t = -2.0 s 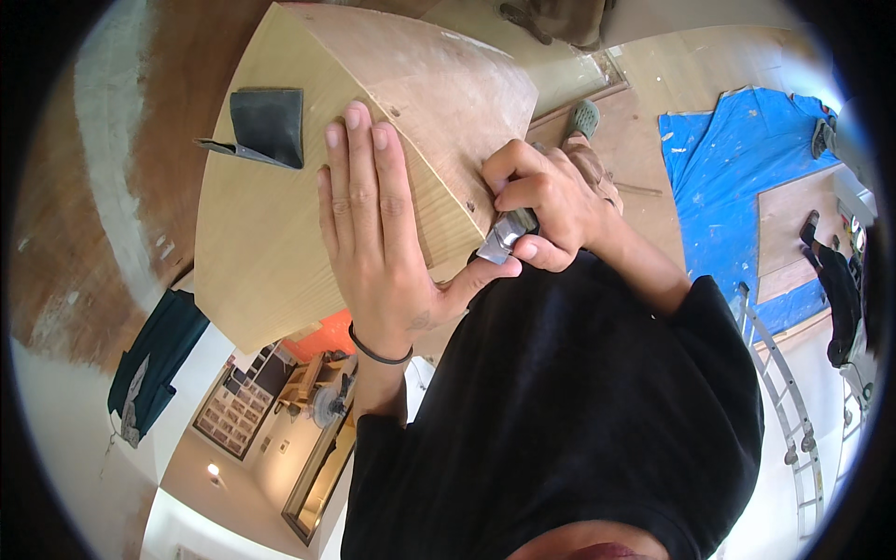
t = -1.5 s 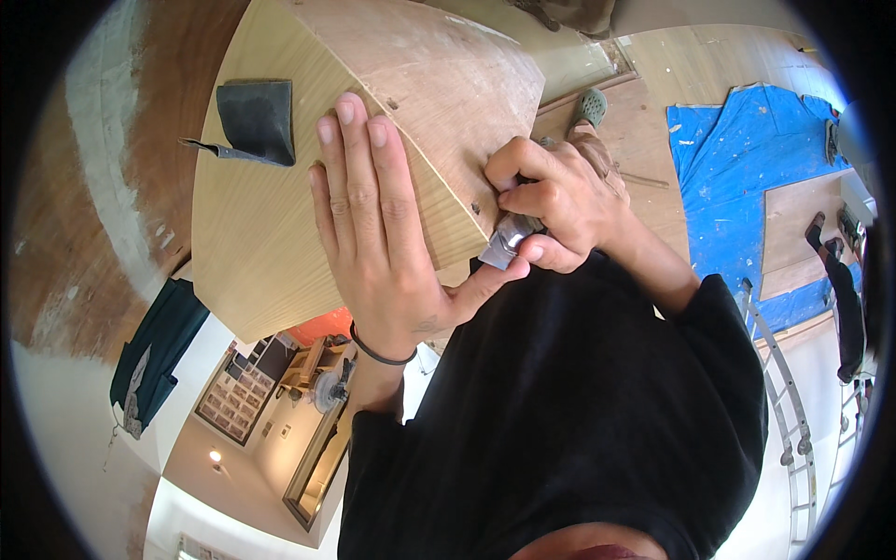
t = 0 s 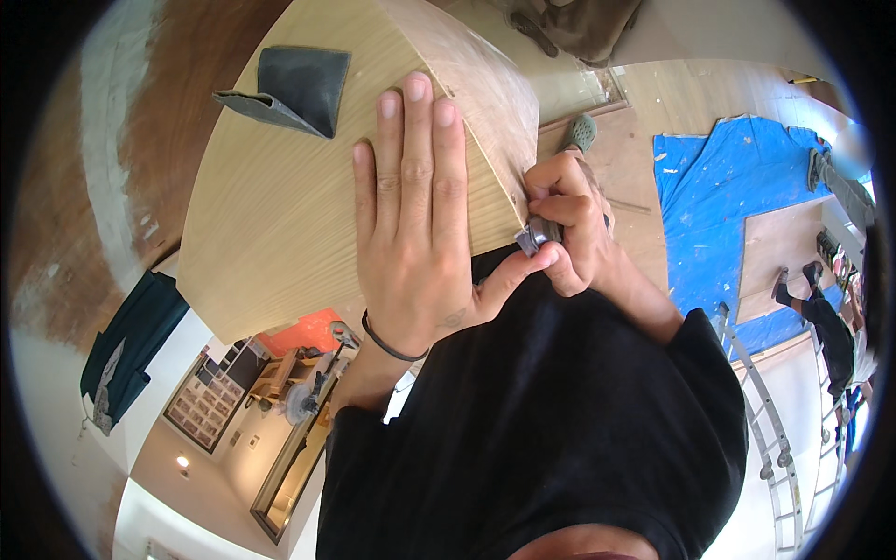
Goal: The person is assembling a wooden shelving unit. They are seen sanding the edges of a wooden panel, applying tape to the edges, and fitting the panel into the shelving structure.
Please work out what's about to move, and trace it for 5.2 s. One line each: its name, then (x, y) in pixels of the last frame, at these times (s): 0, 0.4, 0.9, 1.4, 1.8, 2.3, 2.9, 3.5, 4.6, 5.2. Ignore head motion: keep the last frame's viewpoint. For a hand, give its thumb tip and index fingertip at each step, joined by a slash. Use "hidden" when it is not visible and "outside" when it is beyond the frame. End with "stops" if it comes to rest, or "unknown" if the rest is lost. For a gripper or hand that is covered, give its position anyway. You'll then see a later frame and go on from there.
utility knife with taped handle: (542, 231) (545, 228) (546, 227) (546, 229) (549, 232) (546, 220) (548, 231) (546, 229) (546, 222) (551, 209)
right hand: (533, 262)/(533, 206) (532, 256)/(533, 206) (546, 256)/(536, 205) (551, 255)/(536, 205) (549, 261)/(535, 208) (544, 246)/(533, 198) (550, 259)/(535, 209) (541, 258)/(535, 209) (538, 243)/(540, 208) (544, 222)/(548, 194)

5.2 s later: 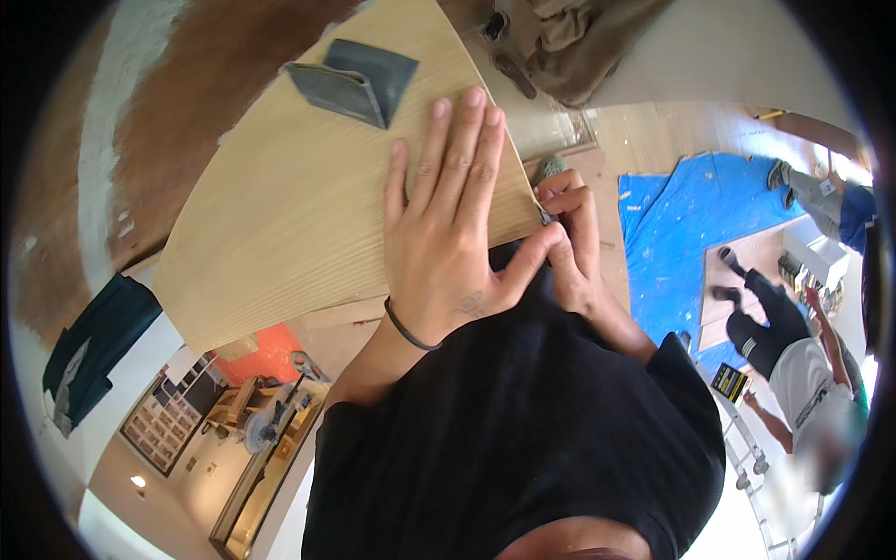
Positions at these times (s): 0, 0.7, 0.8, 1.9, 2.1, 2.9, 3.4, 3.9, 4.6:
utility knife with taped handle: (549, 218) (549, 150) (542, 152) (509, 174) (509, 161) (515, 164) (511, 167) (508, 165) (510, 179)
left hand: (548, 223)/(493, 111) (534, 186)/(511, 184) (527, 183)/(508, 184) (497, 234)/(497, 216) (480, 158)/(466, 166) (510, 164)/(492, 167) (505, 164)/(485, 171) (502, 172)/(477, 176) (489, 182)/(507, 181)
right hand: (544, 228)/(545, 206) (555, 105)/(535, 134) (549, 111)/(530, 138) (499, 171)/(501, 163) (504, 163)/(507, 152) (509, 165)/(515, 157) (505, 163)/(509, 153) (504, 170)/(515, 164) (510, 171)/(511, 169)

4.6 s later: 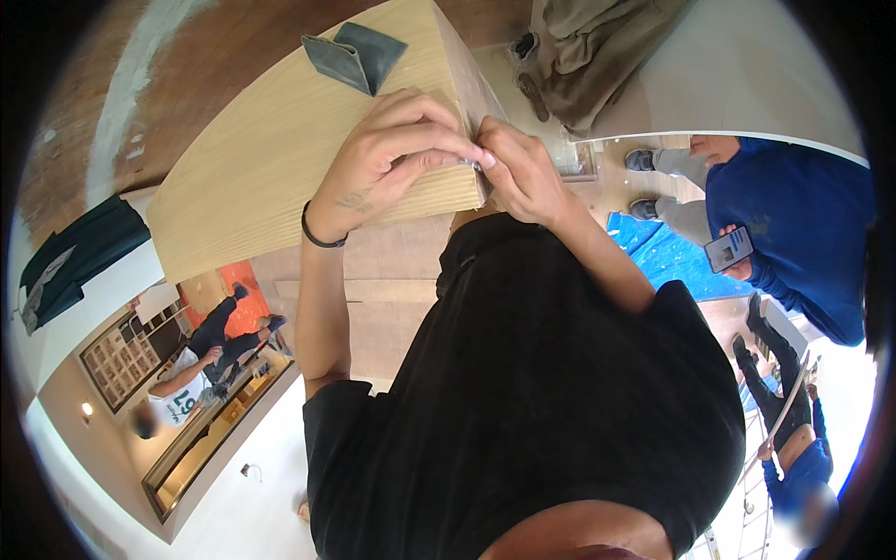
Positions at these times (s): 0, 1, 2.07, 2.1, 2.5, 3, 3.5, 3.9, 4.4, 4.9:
utility knife with taped handle: (476, 164) (502, 177) (508, 163) (508, 163) (509, 169) (507, 165) (508, 172) (508, 181) stops
left hand: (451, 158)/(466, 159) (463, 162)/(482, 161) (475, 148)/(489, 143) (476, 149)/(490, 144) (476, 157)/(489, 150) (474, 147)/(485, 142) (466, 150)/(486, 151) (464, 160)/(484, 158) (469, 166)/(486, 164) (459, 173)/(481, 172)
right hand: (476, 155)/(481, 157) (496, 162)/(493, 162) (501, 147)/(496, 142) (502, 147)/(496, 142) (503, 151)/(496, 147) (500, 144)/(493, 137) (498, 150)/(495, 144) (497, 155)/(493, 152) (500, 158)/(495, 153) (495, 167)/(490, 161)

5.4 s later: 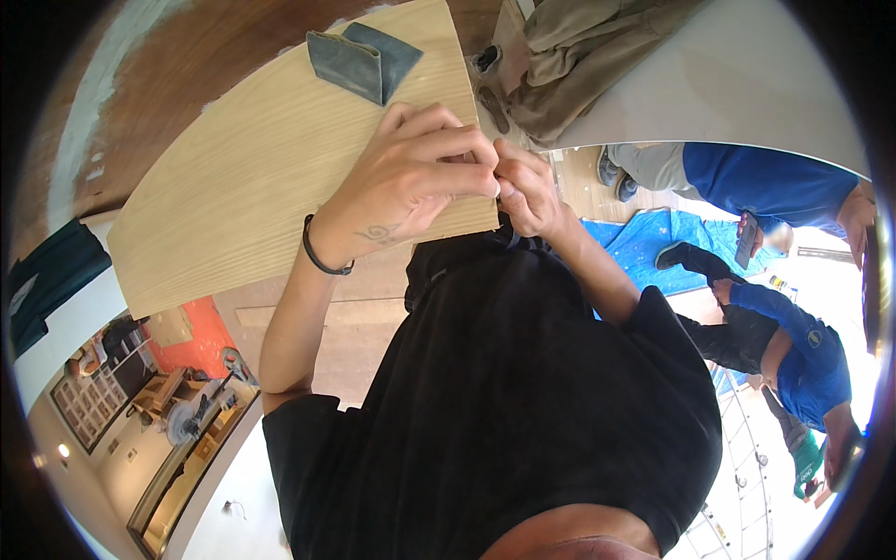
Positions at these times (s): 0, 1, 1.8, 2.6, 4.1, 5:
utility knife with taped handle: (501, 207) (537, 172) (500, 227) (501, 202) (485, 204) (524, 201)
left hand: (462, 189)/(485, 189) (479, 186)/(497, 157) (504, 175)/(497, 156) (508, 183)/(502, 168) (485, 208)/(462, 96) (471, 233)/(489, 194)
right hand: (493, 185)/(485, 176) (561, 132)/(524, 149) (494, 233)/(493, 209) (498, 209)/(496, 184) (482, 209)/(477, 184) (546, 152)/(521, 158)

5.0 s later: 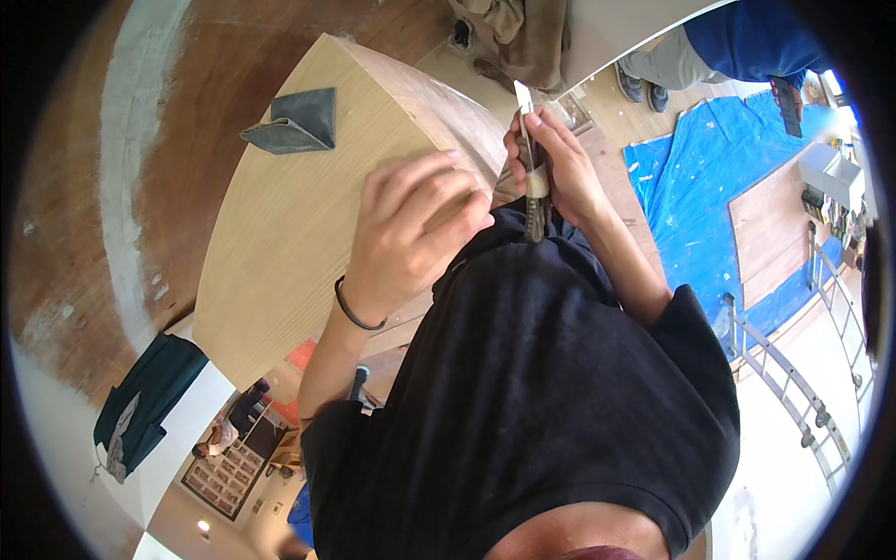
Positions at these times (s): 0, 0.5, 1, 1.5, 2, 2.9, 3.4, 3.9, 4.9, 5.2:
utility knife with taped handle: (535, 171) (488, 172) (473, 185) (471, 185) (473, 187) (477, 194) (483, 203) (482, 199) (489, 196) (451, 133)
left hand: (488, 230)/(481, 191) (500, 217)/(442, 156) (484, 213)/(448, 169) (486, 218)/(445, 174) (481, 220)/(447, 181) (482, 221)/(454, 190) (481, 224)/(458, 196) (479, 219)/(460, 194) (486, 224)/(469, 204) (494, 247)/(494, 223)
right hand: (532, 114)/(512, 131) (488, 173)/(483, 176) (467, 191)/(459, 177) (463, 196)/(459, 178) (468, 197)/(462, 181) (474, 204)/(467, 187) (477, 211)/(471, 193) (479, 208)/(471, 190) (492, 205)/(473, 189) (478, 156)/(471, 118)

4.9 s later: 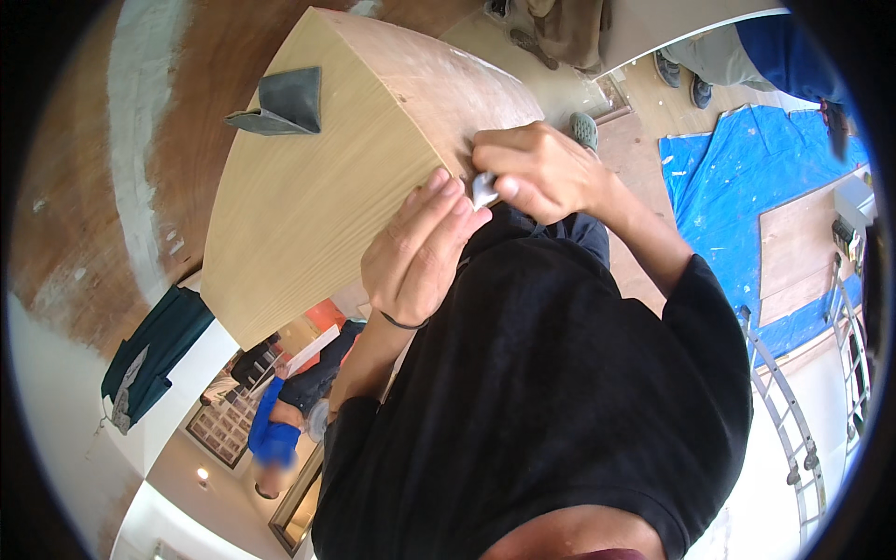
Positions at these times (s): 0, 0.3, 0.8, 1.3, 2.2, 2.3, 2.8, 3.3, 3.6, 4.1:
utility knife with taped handle: (489, 186) (446, 111) (275, 253) (294, 235) (267, 269) stops
folded dark gray sandpaper: (283, 104) (283, 104) (283, 104) (320, 210) (432, 102) (430, 97) (419, 72) (473, 163) (469, 181) (460, 131)
left hand: (485, 216)/(464, 194) (494, 240)/(493, 216) (316, 250)/(267, 245) (349, 224)/(281, 209) (265, 49)/(254, 44) (298, 22)/(306, 39) (288, 7)/(320, 32) (297, 2)/(326, 27) outside/(323, 21) (287, 7)/(315, 26)
right hand: (494, 195)/(479, 172) (473, 144)/(469, 99) (275, 209)/(238, 196) (283, 160)/(264, 139) (408, 110)/(408, 63) (412, 138)/(403, 64) (401, 74)/(426, 7) (430, 87)/(413, 22) (431, 145)/(431, 42) (431, 109)/(426, 28)

